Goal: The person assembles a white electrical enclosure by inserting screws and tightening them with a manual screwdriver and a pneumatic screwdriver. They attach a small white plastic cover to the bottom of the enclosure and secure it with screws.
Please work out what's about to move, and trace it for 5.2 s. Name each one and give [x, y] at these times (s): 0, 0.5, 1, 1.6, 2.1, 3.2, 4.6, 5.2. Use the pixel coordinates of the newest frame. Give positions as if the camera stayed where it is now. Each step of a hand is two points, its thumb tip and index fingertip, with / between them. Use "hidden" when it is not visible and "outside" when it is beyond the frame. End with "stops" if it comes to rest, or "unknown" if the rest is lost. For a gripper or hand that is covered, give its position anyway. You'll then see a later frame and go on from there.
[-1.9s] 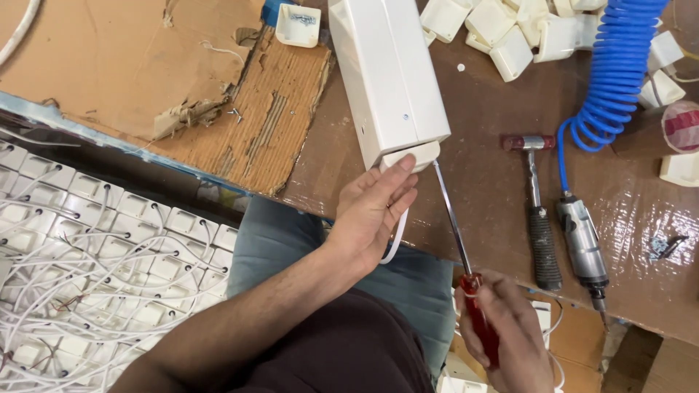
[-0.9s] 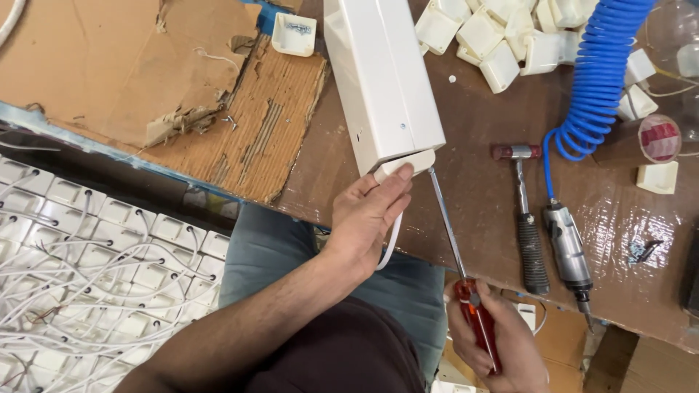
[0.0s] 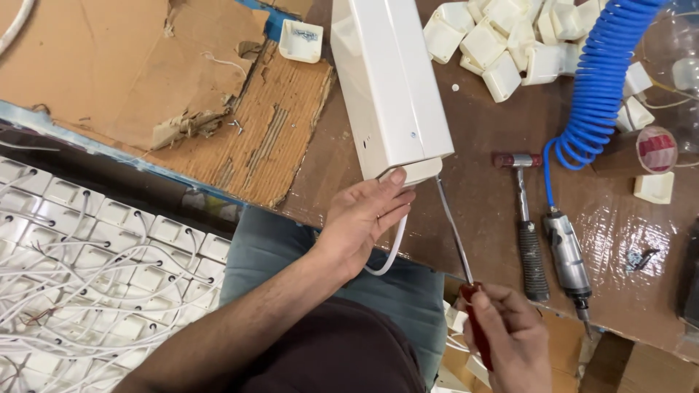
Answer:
red-handled screwdriver: [469, 278] [433, 292] [418, 286] [423, 278] [422, 279] [415, 282] [406, 279] [407, 276]
left hand: [394, 176]/[405, 188] [394, 176]/[404, 186] [400, 184]/[407, 185] [399, 184]/[404, 178] [399, 204]/[414, 205] [405, 215]/[410, 219] [402, 199]/[407, 211] [401, 194]/[405, 201]
right hand: [487, 296]/[469, 295] [449, 310]/[434, 310] [414, 298]/[421, 288] [431, 289]/[418, 291] [442, 287]/[417, 291] [432, 300]/[404, 314] [413, 299]/[394, 301] [412, 293]/[390, 294]

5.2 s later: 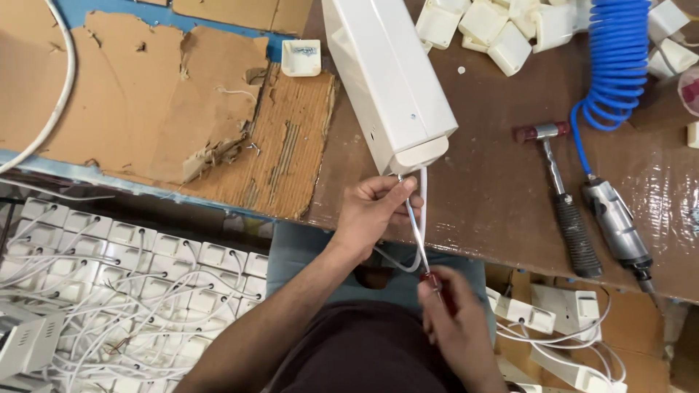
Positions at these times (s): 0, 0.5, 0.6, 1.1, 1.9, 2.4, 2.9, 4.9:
red-handled screwdriver: [426, 265] [430, 265] [428, 265] [427, 261] [422, 264] [462, 260] [467, 254] [464, 243]
long white electrical enclosure: [387, 76] [387, 76] [387, 76] [387, 76] [387, 76] [387, 76] [387, 76] [372, 79]
left hand: [406, 185]/[413, 192] [405, 189]/[412, 191] [402, 189]/[407, 191] [407, 198]/[409, 203] [404, 195]/[406, 202] [440, 192]/[454, 192] [436, 180]/[452, 181] outside
right hand: [433, 281]/[412, 286] [448, 281]/[419, 284] [438, 289]/[425, 285] [430, 294]/[419, 281] [432, 286]/[412, 293] [463, 298]/[459, 295] [494, 279]/[470, 269] [474, 269]/[471, 260]

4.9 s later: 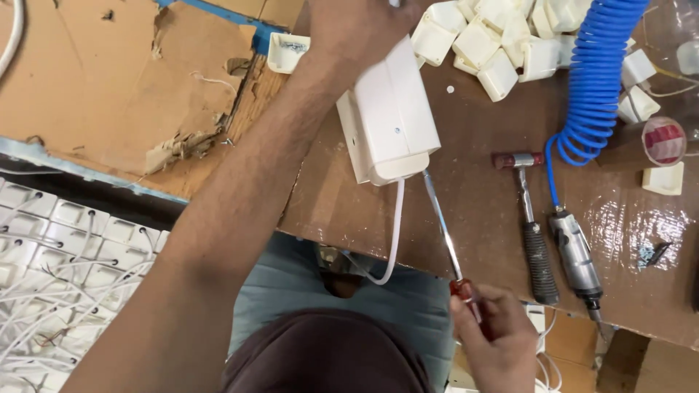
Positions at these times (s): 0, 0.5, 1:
right hand: [463, 297]/[459, 285] [465, 296]/[451, 294] [475, 296]/[450, 296]

